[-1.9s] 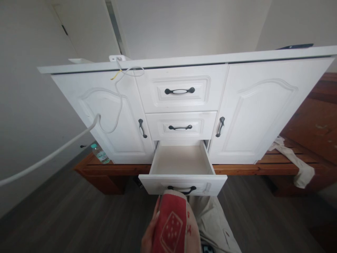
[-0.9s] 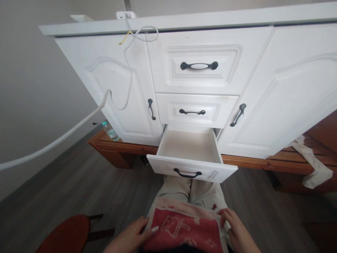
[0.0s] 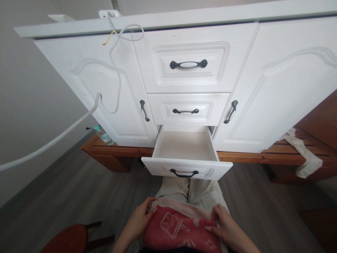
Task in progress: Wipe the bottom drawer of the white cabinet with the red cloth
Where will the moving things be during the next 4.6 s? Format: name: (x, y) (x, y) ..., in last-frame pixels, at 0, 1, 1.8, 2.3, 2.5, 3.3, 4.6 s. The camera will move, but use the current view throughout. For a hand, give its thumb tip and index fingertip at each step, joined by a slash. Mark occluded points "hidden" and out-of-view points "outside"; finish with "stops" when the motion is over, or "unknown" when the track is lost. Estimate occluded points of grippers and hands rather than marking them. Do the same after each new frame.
red patterned cloth: (182, 226) (182, 226) (183, 224) (184, 219) (186, 207) (194, 193) (188, 210)
left hand: (156, 206)/(157, 202) (157, 200)/(156, 202) (165, 201)/(161, 202) (158, 193)/(153, 198) (153, 188)/(150, 191) (182, 197)/(186, 196) (184, 202)/(187, 201)
right hand: (210, 226)/(213, 222) (210, 208)/(212, 212) (209, 215)/(214, 218) (214, 208)/(219, 213) (219, 200)/(225, 206) (205, 193)/(203, 190) (192, 205)/(195, 202)

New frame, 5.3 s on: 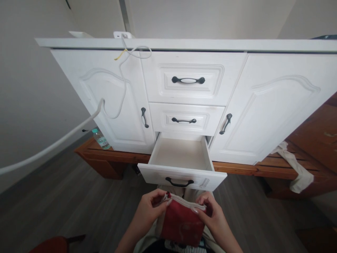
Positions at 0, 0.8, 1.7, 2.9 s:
red patterned cloth: (182, 221) (176, 223) (176, 223) (184, 214)
left hand: (172, 202)/(172, 200) (178, 221)/(178, 201) (175, 206)/(173, 199) (186, 221)/(187, 210)
right hand: (193, 207)/(198, 207) (182, 218)/(183, 220) (185, 213)/(185, 220) (180, 228)/(171, 225)

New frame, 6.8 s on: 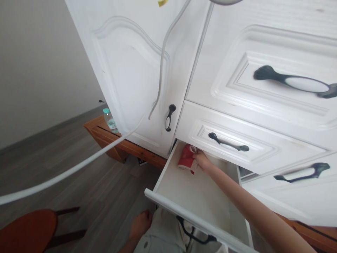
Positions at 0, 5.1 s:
white bottom drawer with black handle: (200, 200) (214, 169)
left hand: (149, 213)/(150, 219) (213, 173)/(210, 177)

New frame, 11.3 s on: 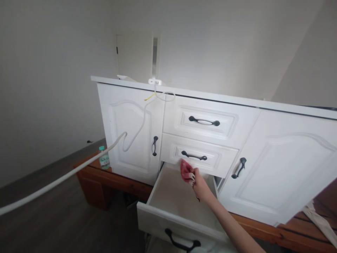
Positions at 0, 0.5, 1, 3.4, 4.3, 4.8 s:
red patterned cloth: (187, 172) (172, 173) (170, 208) (178, 218) hidden hidden
right hand: (188, 181)/(186, 173) (169, 182)/(166, 171) (182, 221)/(165, 219) (182, 218)/(181, 224) unknown

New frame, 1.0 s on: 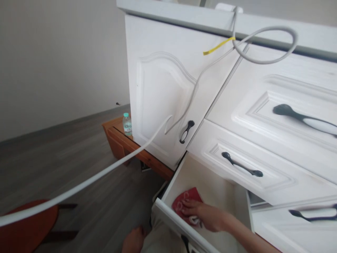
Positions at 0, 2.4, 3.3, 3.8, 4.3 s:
red patterned cloth: (188, 205) (200, 228) hidden hidden outside
right hand: (201, 229)/(181, 214) (205, 232)/(202, 236) unknown

